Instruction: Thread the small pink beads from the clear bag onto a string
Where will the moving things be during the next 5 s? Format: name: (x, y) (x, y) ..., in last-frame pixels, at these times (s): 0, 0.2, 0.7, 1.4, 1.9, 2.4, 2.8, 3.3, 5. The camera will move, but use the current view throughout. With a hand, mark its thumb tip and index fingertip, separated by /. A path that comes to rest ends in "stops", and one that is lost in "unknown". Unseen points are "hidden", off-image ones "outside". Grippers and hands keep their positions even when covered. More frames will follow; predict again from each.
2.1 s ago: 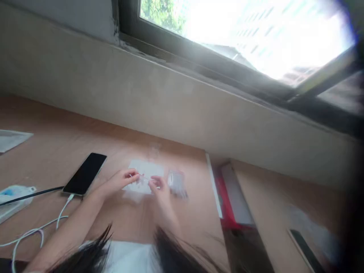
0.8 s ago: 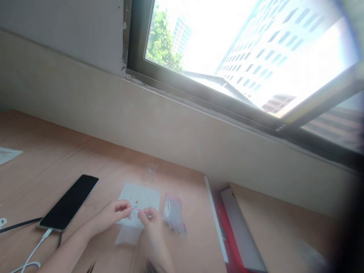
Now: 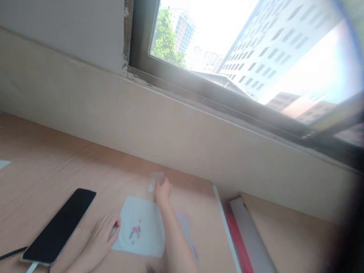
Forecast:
small clear zip bag: hidden hidden hidden hidden (179, 234) (188, 245) (154, 254) (143, 265) (114, 244)
left hand: (121, 225)/(121, 227) (122, 224)/(123, 218) (121, 226)/(121, 229) (117, 227)/(119, 227) (117, 230)/(116, 229) (118, 230)/(117, 227) (147, 263)/(143, 270) outside (106, 243)/(107, 249)
right hand: (159, 181)/(161, 179) (162, 180)/(162, 179) (159, 180)/(162, 176) (180, 215)/(183, 207) (189, 249)/(186, 249) (204, 253)/(199, 249) (164, 248)/(159, 244) (145, 259)/(146, 268) (128, 244)/(130, 245)

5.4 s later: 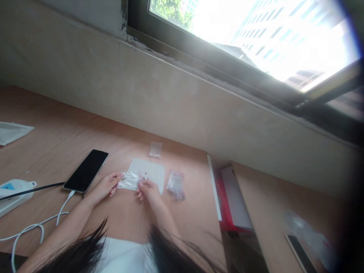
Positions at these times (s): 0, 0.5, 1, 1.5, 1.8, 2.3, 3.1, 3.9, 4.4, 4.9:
small clear zip bag: (129, 180) (133, 180) (135, 182) (138, 196) (140, 193) (144, 199) hidden (157, 149) stops
small clear zip bag: hidden hidden hidden hidden hidden hidden hidden hidden (176, 180) (166, 182)
left hand: (125, 174)/(123, 182) (131, 174)/(127, 180) (130, 182)/(127, 189) (142, 175)/(141, 181) (144, 175)/(144, 180) (146, 179)/(142, 186) (136, 170)/(136, 175) (132, 174)/(133, 177) (131, 175)/(132, 177) (133, 173)/(133, 173)
right hand: (139, 183)/(140, 186) (141, 183)/(141, 185) (146, 181)/(143, 183) (152, 180)/(150, 177) (154, 181)/(155, 184) (151, 180)/(151, 182) unknown

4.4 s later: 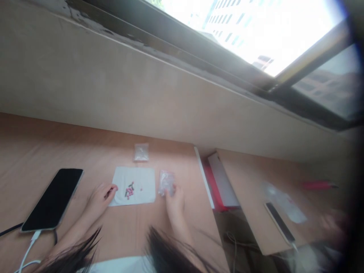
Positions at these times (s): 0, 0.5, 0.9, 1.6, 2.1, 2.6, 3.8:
small clear zip bag: (167, 183) (156, 189) (143, 197) (133, 208) (134, 201) (131, 203) (118, 197)
left hand: (116, 190)/(117, 191) (117, 188)/(118, 187) (135, 200)/(137, 200) (135, 208)/(130, 215) (134, 200)/(130, 207) (125, 203)/(126, 206) (110, 196)/(108, 200)

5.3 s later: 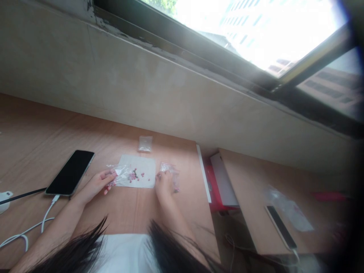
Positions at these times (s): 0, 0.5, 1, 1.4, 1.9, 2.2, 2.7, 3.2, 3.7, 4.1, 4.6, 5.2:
small clear zip bag: (119, 174) (119, 174) (129, 182) (131, 188) (132, 193) (134, 193) (136, 192) (147, 157) (146, 143) stops
left hand: (119, 174)/(117, 178) (120, 176)/(118, 178) (130, 182)/(131, 181) (132, 171)/(131, 177) (136, 175)/(137, 178) (134, 173)/(134, 179) (133, 171)/(131, 179) (125, 163)/(125, 169) (124, 167)/(123, 173) (124, 168)/(122, 173) (122, 170)/(122, 173) (121, 171)/(120, 174)
right hand: (159, 177)/(158, 178) (152, 176)/(150, 175) (145, 170)/(144, 172) (144, 173)/(143, 176) (140, 176)/(139, 179) (141, 175)/(141, 179) (145, 172)/(145, 179) (149, 155)/(148, 158) (151, 141)/(154, 140) (146, 144)/(145, 142) (175, 188)/(176, 184) (168, 187)/(172, 181)

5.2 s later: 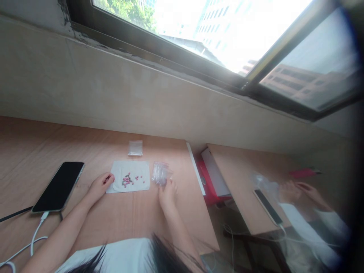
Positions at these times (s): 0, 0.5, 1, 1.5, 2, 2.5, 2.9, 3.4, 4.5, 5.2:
small clear zip bag: (162, 175) (138, 181) (134, 179) (130, 184) (128, 184) (120, 186) (111, 182) (114, 179) (128, 186) (127, 190)
left hand: (114, 177)/(114, 180) (128, 181)/(131, 178) (127, 181)/(130, 184) (134, 185)/(127, 189) (130, 177)/(123, 184) (112, 184)/(113, 193) (104, 182)/(103, 187) (108, 175)/(107, 185) (113, 185)/(113, 191) (123, 177)/(122, 182)
right hand: (163, 186)/(166, 180) (149, 182)/(146, 182) (145, 179)/(146, 176) (133, 179)/(133, 186) (134, 181)/(134, 185) (124, 180)/(125, 182) (122, 181)/(125, 183) (125, 181)/(127, 184) (138, 175)/(139, 174) (136, 177)/(136, 180)

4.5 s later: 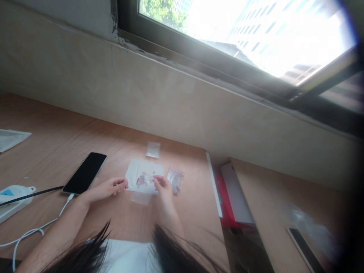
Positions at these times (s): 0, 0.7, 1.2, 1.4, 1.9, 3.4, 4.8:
small clear zip bag: (143, 189) (142, 193) (141, 191) (143, 193) (144, 187) (154, 149) (154, 149)
small clear zip bag: hidden hidden hidden hidden hidden (176, 170) (146, 176)
left hand: (130, 184)/(129, 190) (140, 179)/(138, 183) (146, 175)/(143, 181) (147, 176)/(145, 182) (142, 171)/(141, 177) (138, 174)/(138, 178) (145, 176)/(142, 180)
right hand: (154, 179)/(154, 177) (152, 182)/(151, 184) (150, 177)/(149, 179) (148, 176)/(148, 180) (149, 178)/(149, 181) (174, 166)/(176, 163) (153, 173)/(153, 176)

